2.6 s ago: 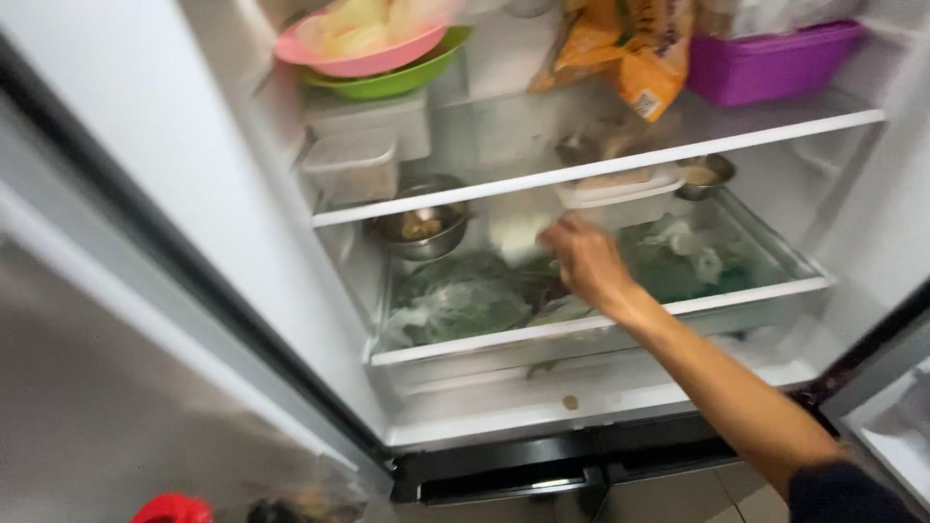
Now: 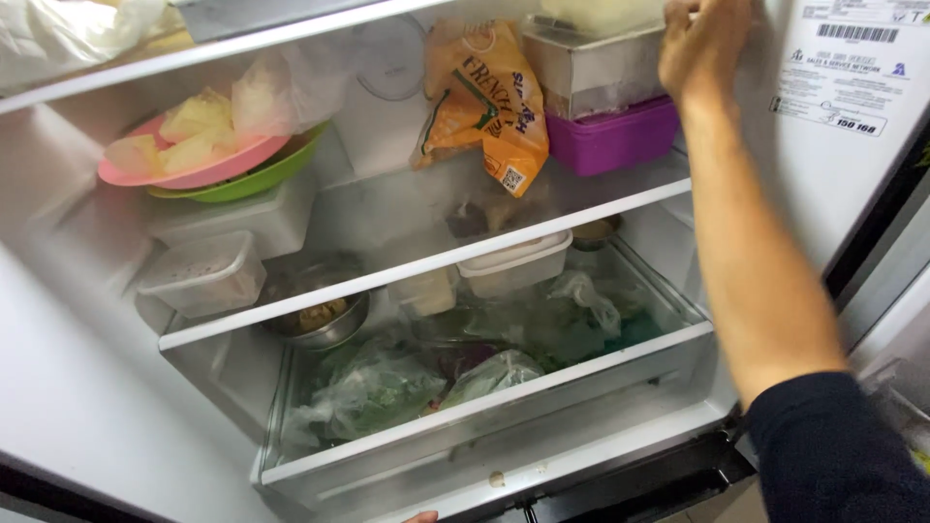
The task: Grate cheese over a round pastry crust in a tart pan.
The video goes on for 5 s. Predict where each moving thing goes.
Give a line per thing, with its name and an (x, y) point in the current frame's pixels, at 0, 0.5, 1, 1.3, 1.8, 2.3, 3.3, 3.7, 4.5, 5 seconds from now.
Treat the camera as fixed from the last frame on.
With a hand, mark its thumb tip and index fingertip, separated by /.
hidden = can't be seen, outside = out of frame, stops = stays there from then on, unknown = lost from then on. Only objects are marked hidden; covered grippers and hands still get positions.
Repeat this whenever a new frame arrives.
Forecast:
clear plastic cheese container: (426, 292) (430, 298) (452, 326) (486, 389) (469, 391) (498, 411) (486, 436) (484, 442) (483, 437) (465, 415)
clear plastic lid: (423, 283) (427, 288) (441, 315) (476, 381) (458, 382) (525, 272) (515, 297) (515, 297) (515, 297) (531, 292)
small piece of cheese: hidden hidden hidden hidden hidden (507, 440) (529, 367) (524, 358) (532, 351) (578, 378)
small clear plastic wrapper: hidden hidden hidden hidden hidden (507, 437) (527, 362) (524, 352) (532, 349) (578, 379)
right hand: (679, 9)/(676, 15) (428, 311)/(415, 297) (459, 347)/(445, 343) (494, 436)/(480, 414) (462, 455)/(455, 425) (557, 233)/(556, 245) (546, 337)/(522, 336) (537, 355)/(527, 340) (544, 342)/(535, 345) (579, 345)/(579, 301)

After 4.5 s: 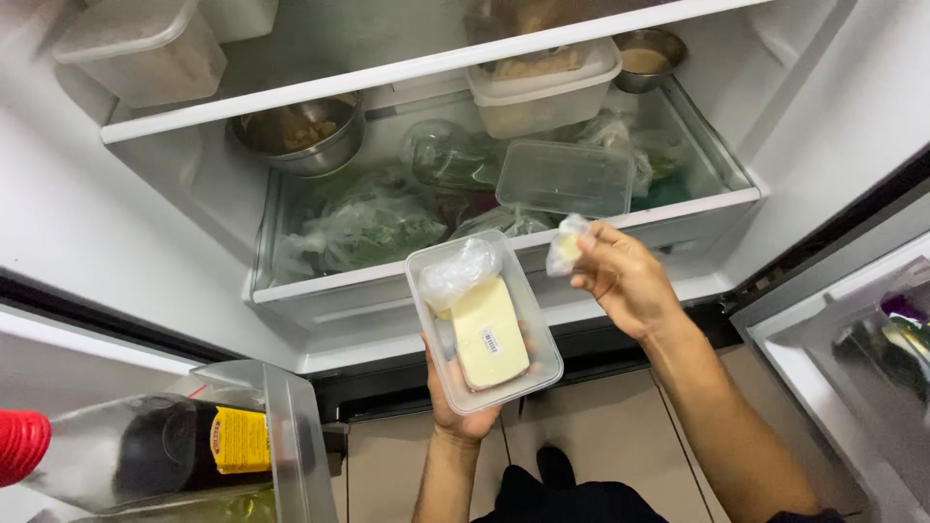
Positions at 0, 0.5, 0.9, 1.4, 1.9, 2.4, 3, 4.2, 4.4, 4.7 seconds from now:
clear plastic cheese container: (482, 323) (467, 306) (468, 296) (474, 293) (466, 300) (470, 307) (474, 301) (480, 310) (479, 310) (477, 300)
clear plastic lid: (565, 179) (576, 178) (593, 208) (477, 318) (480, 298) (482, 303) (481, 295) (483, 304) (481, 306) (479, 296)
small piece of cheese: (568, 247) (618, 280) (661, 310) (590, 316) (592, 307) hidden hidden hidden hidden hidden
small clear plastic wrapper: (568, 244) (618, 281) (662, 314) (590, 316) (592, 307) hidden hidden (565, 352) (560, 357) (553, 369)
left hand: (422, 337)/(493, 308) (427, 327)/(476, 298) (420, 320)/(477, 289) (425, 358)/(443, 298) (446, 347)/(447, 289) (453, 337)/(437, 297) (466, 332)/(430, 305) (458, 330)/(436, 292) (448, 326)/(448, 295) (438, 321)/(454, 294)
right hand: (585, 238)/(571, 240) (618, 244)/(628, 194) (657, 249)/(646, 260) (555, 293)/(561, 313) (572, 277)/(577, 310) (576, 288)/(582, 323) (565, 285)/(572, 305) (560, 316)/(546, 298) (555, 319)/(542, 299) (539, 316)/(522, 337)

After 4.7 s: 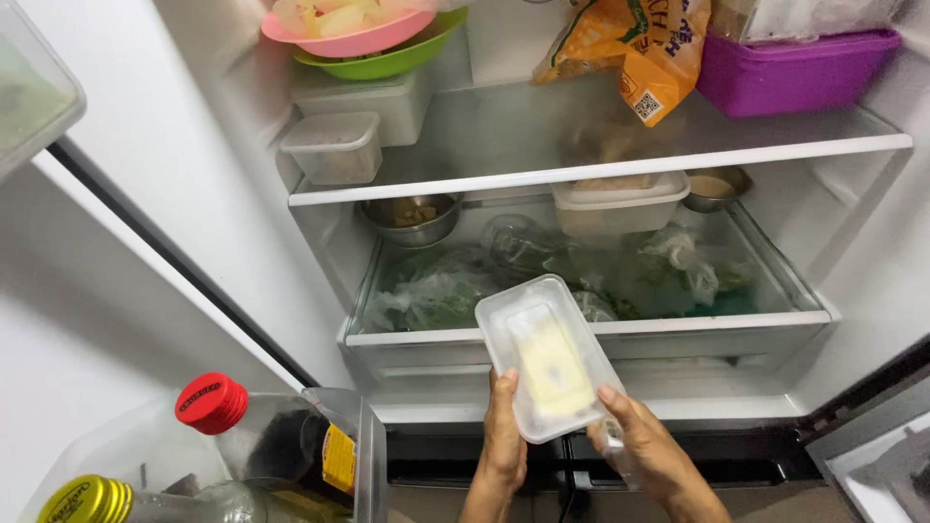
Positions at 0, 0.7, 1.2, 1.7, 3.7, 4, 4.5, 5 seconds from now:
clear plastic cheese container: (549, 359) (552, 401) (576, 394) (582, 237) (538, 132) hidden hidden hidden
clear plastic lid: (549, 356) (553, 400) (578, 395) (582, 232) (536, 122) hidden hidden hidden
small clear plastic wrapper: (616, 447) hidden hidden (616, 317) hidden hidden hidden outside
steel refrigerator door with a sticker: (124, 363) (124, 363) (124, 363) (124, 363) hidden (399, 329) (361, 451) outside
plain steel refrigerator door: (879, 465) (879, 465) (879, 465) (879, 465) hidden outside (846, 494) outside
left hand: (505, 376)/(520, 353) (484, 311)/(510, 311) (558, 292)/(573, 318) (480, 241)/(463, 221) unknown
right hand: (606, 388)/(584, 408) (600, 434)/(578, 417) (622, 413)/(599, 412) (610, 259)/(585, 290) unknown

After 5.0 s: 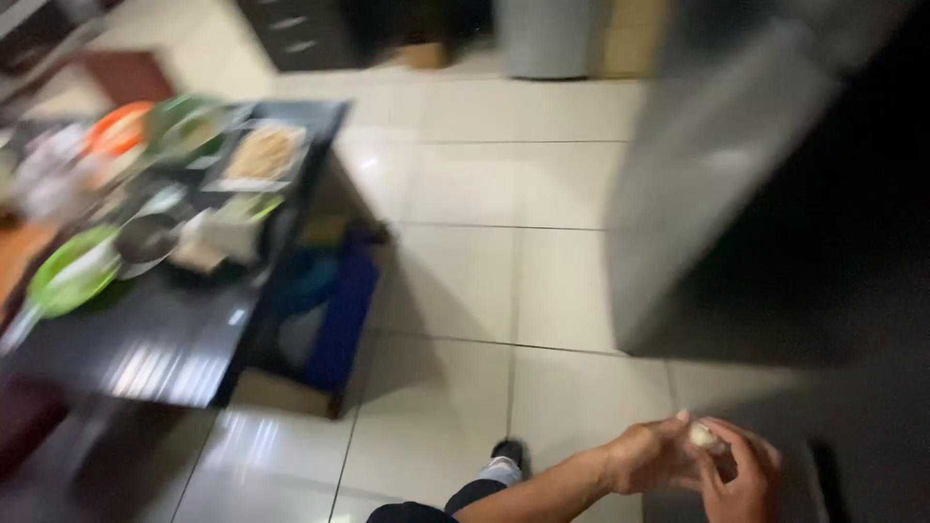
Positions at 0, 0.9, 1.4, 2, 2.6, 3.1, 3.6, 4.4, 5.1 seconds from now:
small piece of cheese: (703, 434) (367, 245) (302, 149) (256, 137) (119, 359) outside outside hidden outside
small clear plastic wrapper: (706, 437) (364, 248) (293, 147) (252, 136) (117, 348) outside outside hidden outside
left hand: (681, 407)/(720, 447) (353, 246)/(358, 245) (280, 163)/(276, 164) (250, 142)/(256, 140) (101, 363)/(125, 366) outside outside unknown
right hand: (694, 445)/(707, 423) (374, 257)/(372, 239) (302, 152)/(309, 148) (263, 147)/(254, 128) (95, 272)/(121, 279) outside outside unknown

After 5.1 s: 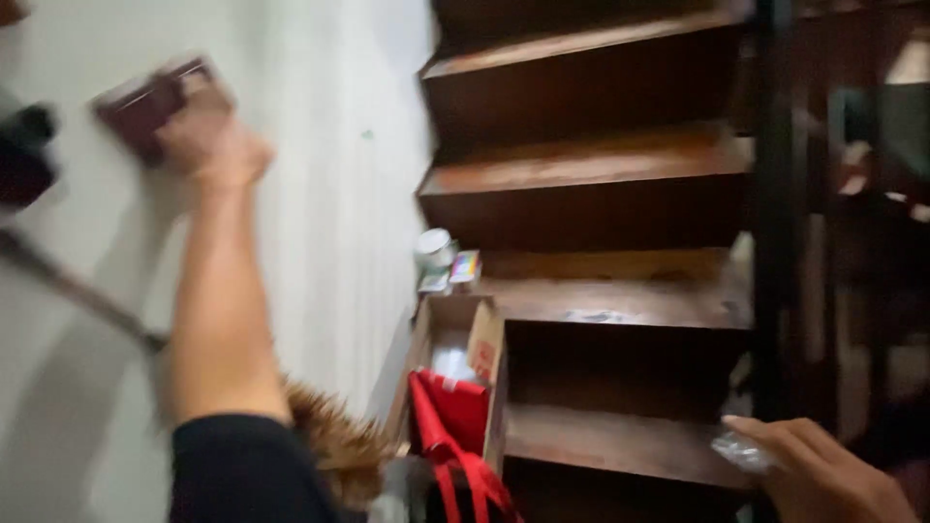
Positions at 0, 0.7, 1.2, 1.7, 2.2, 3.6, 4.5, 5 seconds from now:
small piece of cheese: (743, 450) outside hidden hidden hidden hidden hidden hidden
small clear plastic wrapper: (741, 450) outside hidden hidden hidden hidden hidden hidden
left hand: (237, 131)/(168, 51) outside unknown
right hand: (759, 469)/(734, 418) outside unknown

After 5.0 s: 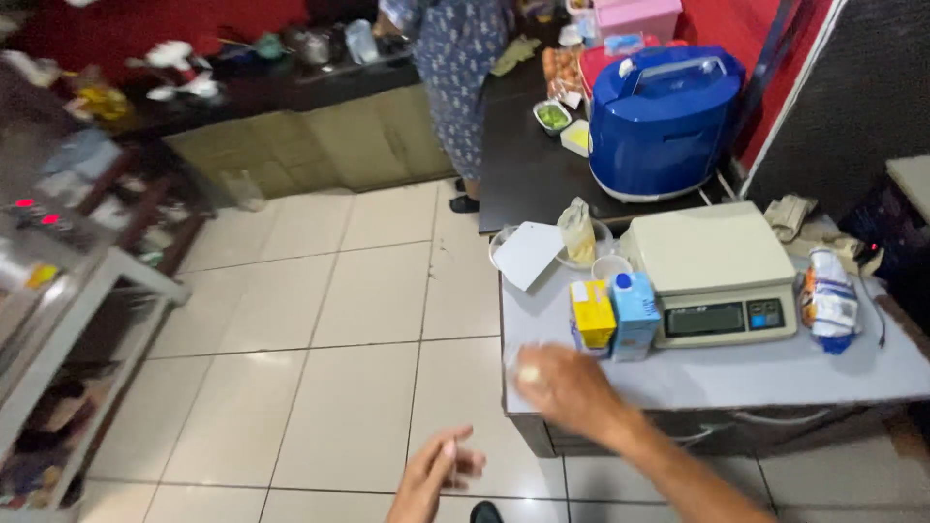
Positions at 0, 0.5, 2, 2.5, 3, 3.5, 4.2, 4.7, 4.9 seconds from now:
small piece of cheese: (529, 373) (692, 164) (594, 361) (583, 458) outside outside hidden hidden hidden
small clear plastic wrapper: (527, 373) (688, 161) (600, 359) (588, 459) outside outside hidden hidden hidden
left hand: (450, 437)/(468, 424) (627, 164)/(638, 159) outside (614, 491)/(610, 522) outside outside unknown
right hand: (520, 372)/(530, 362) (680, 168)/(697, 154) (591, 360)/(609, 367) (568, 390)/(572, 404) outside outside unknown

